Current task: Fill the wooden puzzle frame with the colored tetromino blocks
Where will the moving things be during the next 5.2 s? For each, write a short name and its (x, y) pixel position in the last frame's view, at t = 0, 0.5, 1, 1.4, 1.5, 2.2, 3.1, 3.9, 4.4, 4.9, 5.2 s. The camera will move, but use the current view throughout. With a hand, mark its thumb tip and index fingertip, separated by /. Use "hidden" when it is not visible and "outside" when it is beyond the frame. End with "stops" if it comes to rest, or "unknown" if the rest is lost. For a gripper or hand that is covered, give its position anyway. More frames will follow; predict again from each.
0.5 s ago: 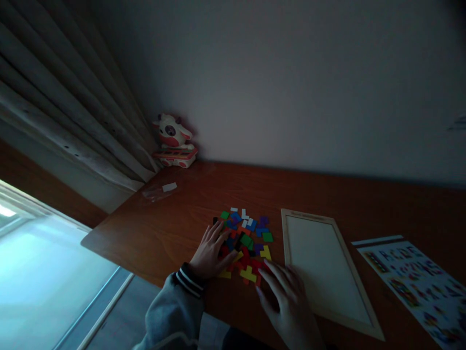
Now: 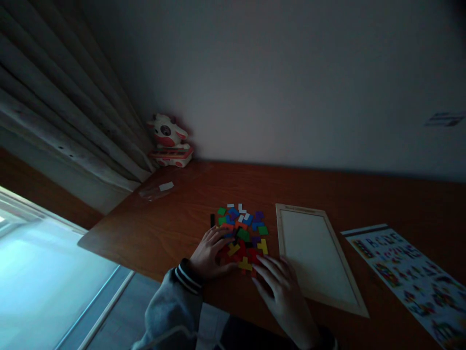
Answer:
left hand: (236, 266)/(235, 240) (229, 262)/(228, 249) (231, 264)/(230, 252) (230, 264)/(231, 253) (230, 264)/(232, 253) (235, 254)/(238, 243) (241, 236)/(247, 227) (240, 237)/(250, 234) (239, 239)/(251, 235) (239, 235)/(247, 231) (235, 230)/(240, 224)
right hand: (258, 277)/(253, 264) (257, 279)/(253, 263) (258, 281)/(249, 272) (256, 282)/(246, 275) (256, 281)/(247, 274) (258, 283)/(252, 265) (260, 279)/(253, 264) (247, 220)/(248, 211) (247, 222)/(250, 211) (249, 225)/(246, 219) (249, 228)/(247, 221)

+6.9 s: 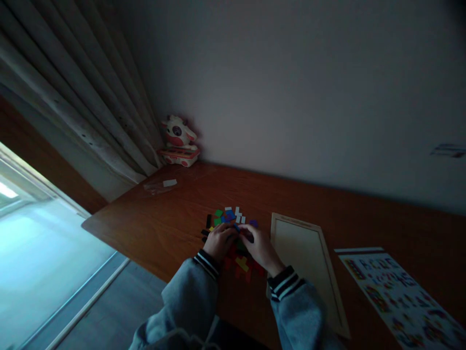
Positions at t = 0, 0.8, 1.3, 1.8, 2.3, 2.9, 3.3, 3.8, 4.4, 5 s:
orange U-shaped block: hidden (287, 269) (297, 289) (296, 292) (301, 296) (292, 284) (287, 288) (278, 296) (273, 304) (276, 309)
blue L-shaped block: (237, 229) (244, 245) (245, 260) (221, 266) (241, 268) (268, 272) (269, 273) (270, 272) (269, 270) (293, 286)
left hand: (236, 234)/(238, 234) (245, 253)/(248, 252) (244, 270)/(247, 269) (222, 273)/(223, 272) (241, 263)/(244, 261) (266, 278)/(270, 264) (265, 278)/(272, 268) (265, 276)/(272, 267) (266, 278)/(271, 269) (274, 286)/(275, 279)
right hand: (240, 235)/(236, 228) (292, 273)/(286, 261) (301, 298)/(296, 291) (301, 301)/(296, 295) (305, 306)/(301, 297) (300, 298)/(292, 285) (296, 302)/(289, 285) (288, 310)/(276, 291) (282, 316)/(276, 293) (302, 306)/(295, 289)

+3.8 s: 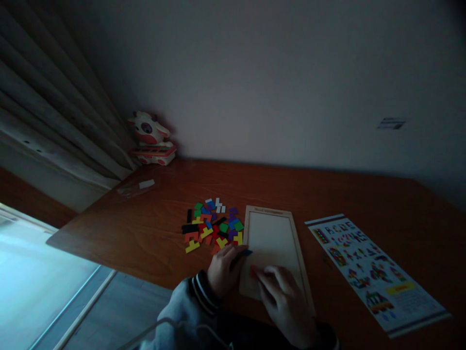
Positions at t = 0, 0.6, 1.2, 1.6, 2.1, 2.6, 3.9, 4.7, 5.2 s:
orange U-shaped block: (256, 273) (251, 280) (254, 284) stops
blue L-shaped block: (247, 253) (246, 252) (266, 262) (273, 264) (304, 275) (296, 274) (274, 265) stops
green square block: hidden hidden hidden hidden hidden (249, 261) (267, 287) stops
left hand: (243, 258)/(248, 249) (244, 259)/(248, 250) (250, 264)/(251, 259) (248, 262)/(249, 257) (251, 269)/(255, 265) (252, 267)/(251, 258) (262, 291)/(263, 283) (234, 241)/(241, 235) (236, 227)/(241, 225)
right hand: (264, 283)/(253, 269) (259, 289)/(252, 270) (274, 277)/(268, 263) (278, 275)/(275, 268) (305, 290)/(306, 274) (293, 292)/(292, 278) (272, 287)/(274, 279) (275, 286)/(275, 283) (278, 286)/(277, 277)

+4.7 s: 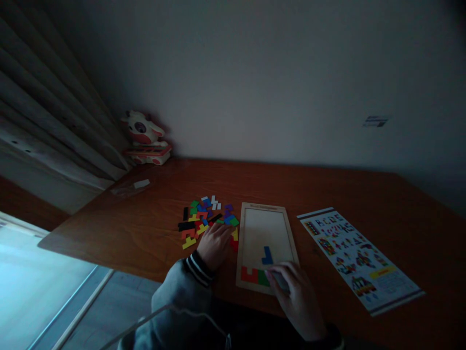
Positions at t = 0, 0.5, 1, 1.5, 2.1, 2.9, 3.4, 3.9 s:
green square block: (234, 222) (234, 222) (233, 223) (233, 224) (247, 244) (273, 279) stops
left hand: (230, 236)/(237, 230) (231, 223)/(237, 221) (233, 225)/(237, 221) (235, 228)/(236, 218) (278, 286)/(281, 266) (208, 238)/(204, 228) (204, 236)/(198, 229) (204, 236)/(201, 230)
right hand: (269, 276)/(269, 273) (272, 276)/(271, 268) (297, 270)/(293, 263) (301, 269)/(297, 264) (283, 276)/(281, 269) (273, 276)/(273, 270) (289, 272)/(286, 264) (290, 273)/(288, 260)

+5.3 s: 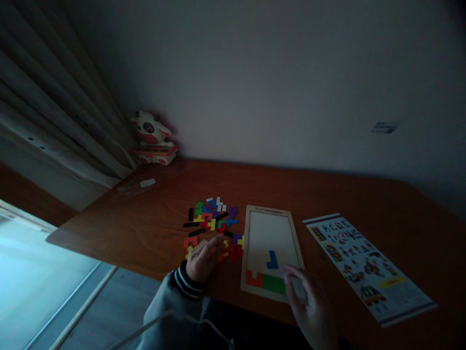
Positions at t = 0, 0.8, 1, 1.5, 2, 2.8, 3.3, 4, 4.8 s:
left hand: (221, 247)/(224, 237) (281, 294)/(286, 286) (282, 296)/(286, 287) (269, 281)/(273, 275) (236, 272)/(242, 267) (228, 251)/(229, 239) (224, 250)/(232, 243) (226, 250)/(231, 243) (229, 258)/(236, 256)
right hand: (287, 282)/(286, 271) (296, 284)/(291, 277) (298, 285)/(290, 275) (298, 287)/(289, 280) (291, 286)/(288, 280) (270, 255)/(276, 251) (275, 255)/(276, 246) (271, 254)/(272, 245) (268, 262)/(268, 251)

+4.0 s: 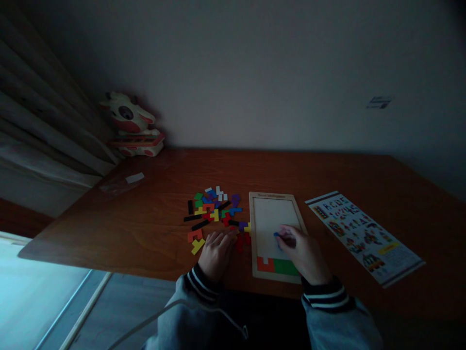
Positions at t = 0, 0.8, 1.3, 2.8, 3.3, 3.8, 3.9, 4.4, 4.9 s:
blue L-shaped block: (277, 237) (283, 242) (288, 237) (240, 252) stops
yellow T-shaped block: (248, 227) (248, 227) (248, 227) (247, 231) (294, 239) (305, 245) (304, 245) (306, 257) (308, 256)
yellow T-shaped block: hidden hidden hidden (232, 234) (252, 241) (269, 246) (270, 246) (272, 255) (271, 255)
left hand: (233, 240)/(237, 232) (238, 247)/(244, 245) (234, 243)/(241, 241) (229, 240)/(234, 239) (248, 247)/(254, 243) (272, 258)/(272, 251) (273, 260)/(273, 254) (279, 270)/(274, 257) (283, 279)/(273, 258)
right hand: (278, 237)/(277, 228) (276, 246)/(275, 235) (286, 239)/(283, 230) (249, 235)/(250, 227) (299, 242)/(293, 234) (308, 247)/(303, 244) (307, 247)/(301, 244) (304, 256)/(304, 255) (303, 259)/(305, 252)

